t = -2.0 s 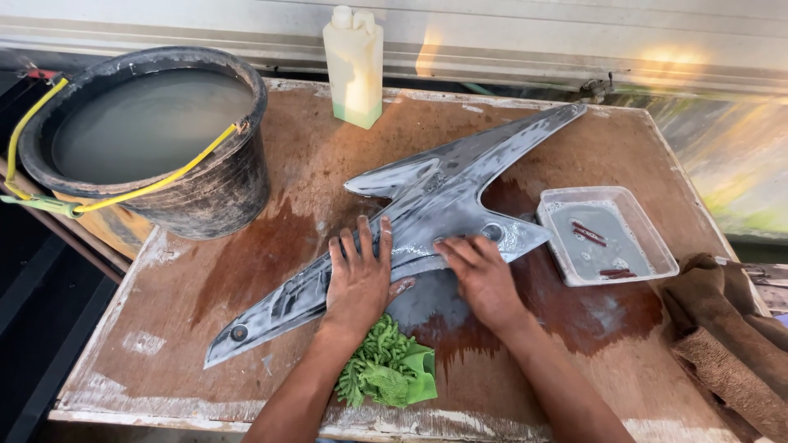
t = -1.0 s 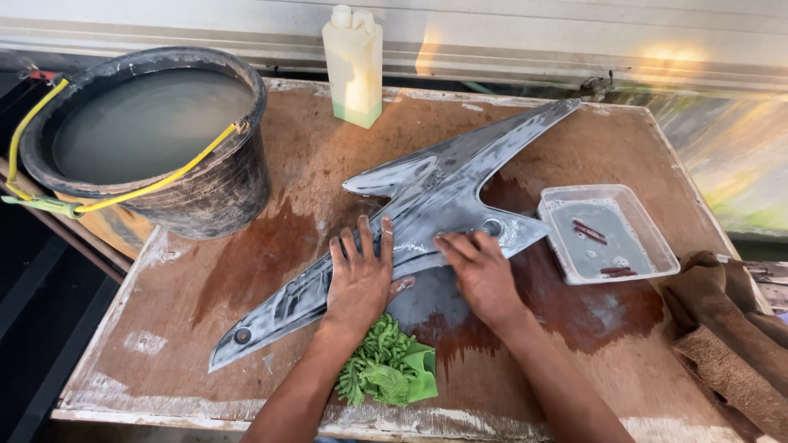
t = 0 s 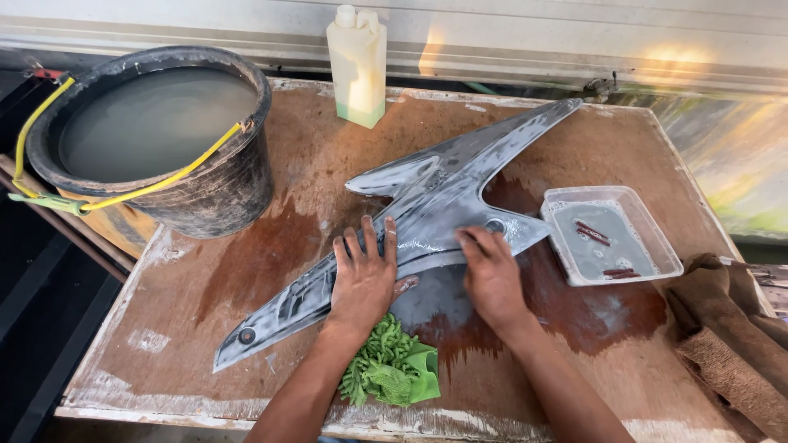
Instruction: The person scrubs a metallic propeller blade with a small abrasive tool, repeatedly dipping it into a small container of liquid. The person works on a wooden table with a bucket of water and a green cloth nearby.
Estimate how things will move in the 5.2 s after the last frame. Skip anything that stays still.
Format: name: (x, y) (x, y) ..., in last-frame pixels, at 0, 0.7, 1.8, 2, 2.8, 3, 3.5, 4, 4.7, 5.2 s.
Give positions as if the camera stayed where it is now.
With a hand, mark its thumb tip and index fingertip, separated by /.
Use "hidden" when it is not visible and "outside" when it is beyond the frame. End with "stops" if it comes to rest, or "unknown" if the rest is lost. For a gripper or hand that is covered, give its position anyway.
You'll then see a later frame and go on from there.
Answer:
left hand: (414, 280)/(387, 219) (414, 279)/(387, 220) (416, 282)/(388, 221) (415, 282)/(387, 222) (414, 282)/(386, 222) (414, 280)/(386, 222) (413, 280)/(385, 222) (412, 279)/(383, 221) (392, 288)/(349, 228) (377, 295)/(338, 240)
right hand: (474, 254)/(451, 234) (471, 248)/(450, 230) (482, 248)/(461, 224) (453, 264)/(431, 244) (468, 253)/(445, 232) (456, 265)/(429, 244) (465, 260)/(446, 236) (467, 251)/(445, 225) (428, 258)/(398, 241) (408, 251)/(379, 230)

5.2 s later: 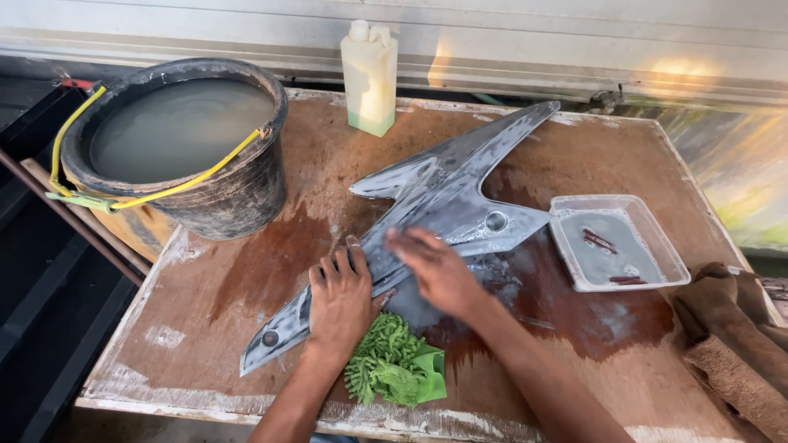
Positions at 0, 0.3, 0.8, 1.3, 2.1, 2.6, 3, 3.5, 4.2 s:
small dark red sandpaper piece: hidden hidden hidden hidden hidden hidden (512, 239) (412, 243) hidden
left hand: (386, 298)/(350, 244) (388, 299)/(347, 246) (377, 302)/(339, 252) (370, 304)/(343, 244) stops
right hand: (417, 256)/(390, 235) (412, 258)/(380, 238) (408, 274)/(376, 253) (435, 279)/(402, 251) (466, 275)/(460, 227) (481, 254)/(486, 226) (496, 241)/(509, 222) (426, 270)/(413, 255) (477, 243)/(466, 226)

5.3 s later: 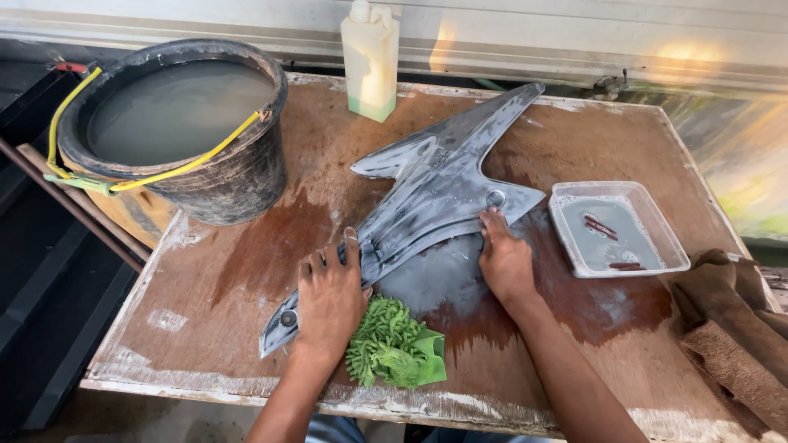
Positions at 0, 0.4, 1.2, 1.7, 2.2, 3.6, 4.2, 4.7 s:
left hand: (365, 290)/(344, 235) (385, 278)/(344, 230) (403, 257)/(362, 202) (397, 263)/(362, 204) (402, 263)/(362, 202) (409, 250)/(389, 196) stops
right hand: (482, 238)/(475, 216) (462, 253)/(445, 236) (446, 240)/(442, 227) (458, 244)/(453, 233) (466, 242)/(457, 237) (456, 244)/(439, 233) (449, 246)/(432, 236) (442, 247)/(429, 235)

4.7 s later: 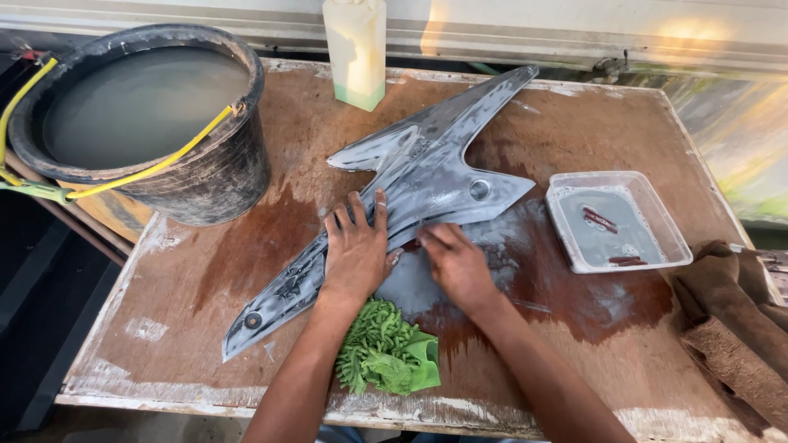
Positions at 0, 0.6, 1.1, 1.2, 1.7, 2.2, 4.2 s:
left hand: (396, 250)/(375, 192) (391, 258)/(374, 193) (383, 258)/(375, 193) (384, 258)/(376, 193) (405, 234)/(377, 191) (404, 216)/(370, 185) (406, 227)/(377, 185)
right hand: (432, 245)/(418, 232) (456, 234)/(443, 221) (469, 231)/(457, 217) (485, 222)/(478, 212) (484, 223)/(478, 211) (465, 231)/(457, 219) (452, 230)/(447, 214)

